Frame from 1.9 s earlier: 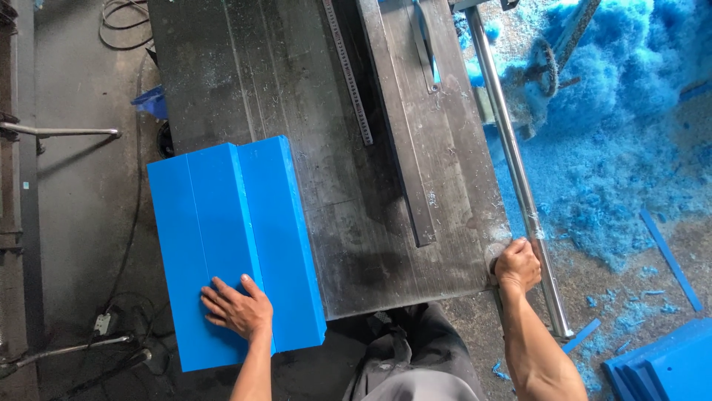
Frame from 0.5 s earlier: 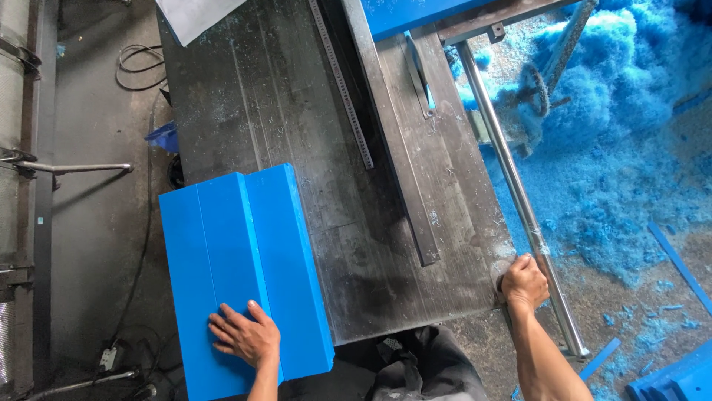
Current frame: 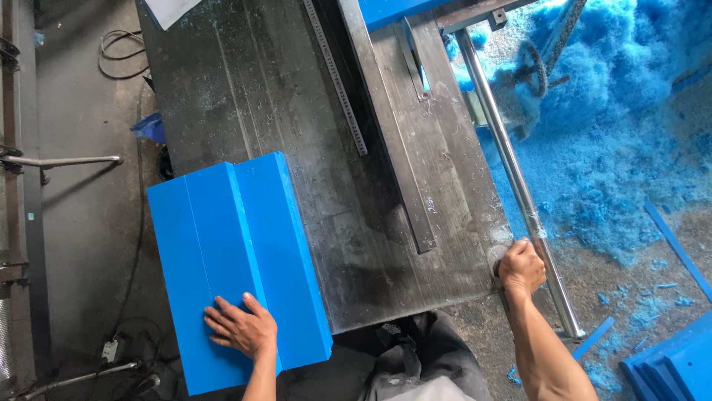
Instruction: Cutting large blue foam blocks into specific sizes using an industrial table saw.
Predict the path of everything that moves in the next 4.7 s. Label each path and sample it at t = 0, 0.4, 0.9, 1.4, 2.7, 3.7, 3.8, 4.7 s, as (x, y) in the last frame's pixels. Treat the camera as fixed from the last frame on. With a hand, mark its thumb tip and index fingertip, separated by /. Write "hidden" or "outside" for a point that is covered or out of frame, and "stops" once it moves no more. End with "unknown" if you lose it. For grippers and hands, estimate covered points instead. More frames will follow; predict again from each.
blue foam strip: hidden hidden (400, 53) (400, 53) (400, 53) (422, 64) (421, 69) (425, 84)
left hand: (247, 295)/(215, 298) (246, 295)/(214, 299) (245, 296)/(213, 299) (244, 296)/(213, 299) (245, 296)/(214, 300) (275, 284)/(250, 278) (324, 247)/(305, 234) (464, 170)/(431, 147)
right hand: (522, 239)/(520, 246) (521, 239)/(519, 246) (522, 239)/(519, 248) (523, 240)/(519, 247) (522, 238)/(519, 241) (418, 136)/(412, 115) (420, 142)/(413, 119) (421, 180)/(425, 152)

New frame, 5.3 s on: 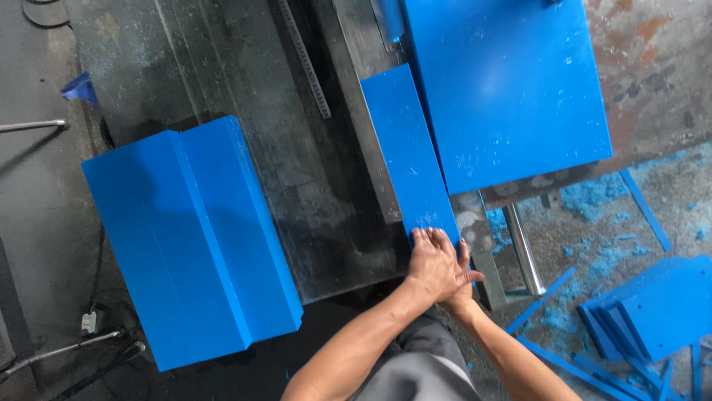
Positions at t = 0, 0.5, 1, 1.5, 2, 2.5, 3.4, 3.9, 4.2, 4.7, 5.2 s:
blue foam strip: (414, 162) (426, 220) (433, 361) (246, 278) (238, 249) (243, 244) stops
left hand: (479, 275)/(439, 229) (303, 301)/(297, 283) (172, 272)/(149, 268) (174, 273)/(168, 272) (172, 276)/(168, 271) (184, 272)/(156, 267) (249, 244)/(222, 235) (241, 245)/(215, 238) stops
right hand: (419, 269)/(426, 234) (413, 260)/(443, 218) (432, 396)/(481, 357) (266, 302)/(288, 264) (260, 287)/(283, 237) (397, 307)/(400, 294) (498, 211)/(497, 214) stops

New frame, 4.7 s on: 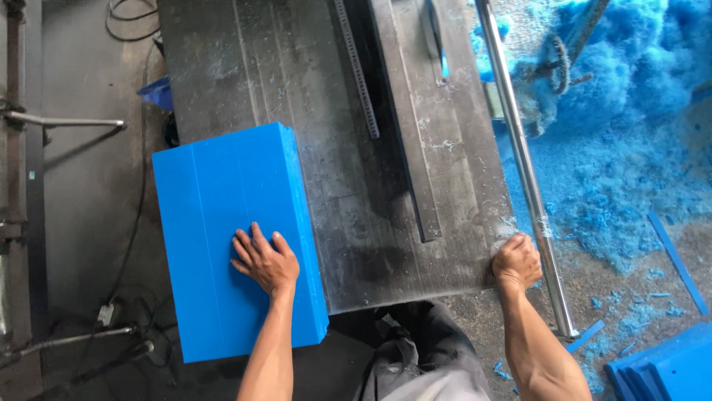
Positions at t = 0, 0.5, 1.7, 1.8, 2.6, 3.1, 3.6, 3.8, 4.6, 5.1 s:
right hand: (520, 233)/(518, 241) (519, 234)/(517, 240) (519, 233)/(517, 240) (519, 234)/(518, 239) (519, 233)/(516, 239) (519, 233)/(516, 241) (520, 233)/(517, 241) (521, 232)/(519, 240) (521, 230)/(519, 236) (526, 233)/(528, 227)

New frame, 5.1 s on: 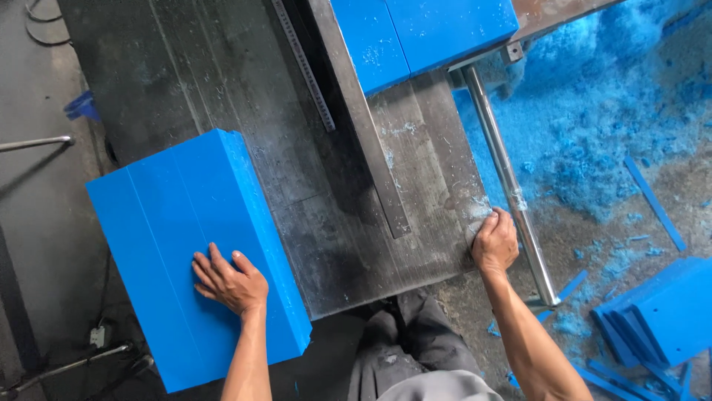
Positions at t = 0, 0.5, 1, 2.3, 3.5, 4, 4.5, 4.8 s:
blue foam strip: (370, 42) (370, 42) (360, 36) (379, 87) (432, 232) (490, 388) (174, 370) (154, 305)
left hand: (237, 255)/(211, 247) (237, 265)/(213, 257) (239, 265)/(214, 256) (233, 261)/(210, 252) (411, 311)/(409, 301) (489, 386)/(474, 358) (213, 302)/(208, 284) (187, 264)/(157, 260)
right hand: (493, 220)/(496, 212) (391, 105)/(380, 94) (365, 92)/(364, 62) (384, 149)/(382, 123) (425, 284)/(449, 242) outside/(531, 382) (273, 375)/(283, 331) (227, 328)/(234, 297)

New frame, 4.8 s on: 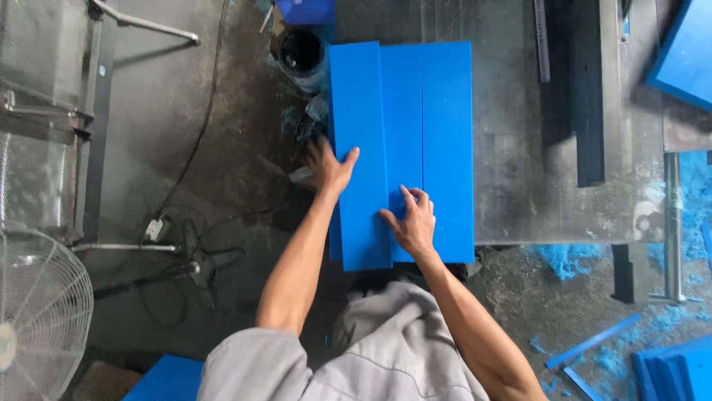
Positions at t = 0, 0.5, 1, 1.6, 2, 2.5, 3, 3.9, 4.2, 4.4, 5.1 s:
blue foam strip: (360, 156) (346, 143) (341, 133) (355, 156) (355, 144) stops
left hand: (356, 149)/(329, 137) (336, 144)/(330, 130) (328, 173)/(328, 166) (344, 198)/(320, 181) (429, 208)/(411, 178) (435, 194)/(415, 178) (441, 194)/(422, 179) (459, 181)/(432, 152) (450, 181)/(428, 146) (450, 181)/(427, 146) (447, 179)/(422, 150)
right hand: (384, 214)/(401, 187) (353, 210)/(377, 169) (353, 211)/(373, 172) (441, 234)/(441, 216) (567, 246)/(566, 238) (605, 215)/(634, 203) (614, 206)/(636, 199) (635, 191)/(635, 194) stops

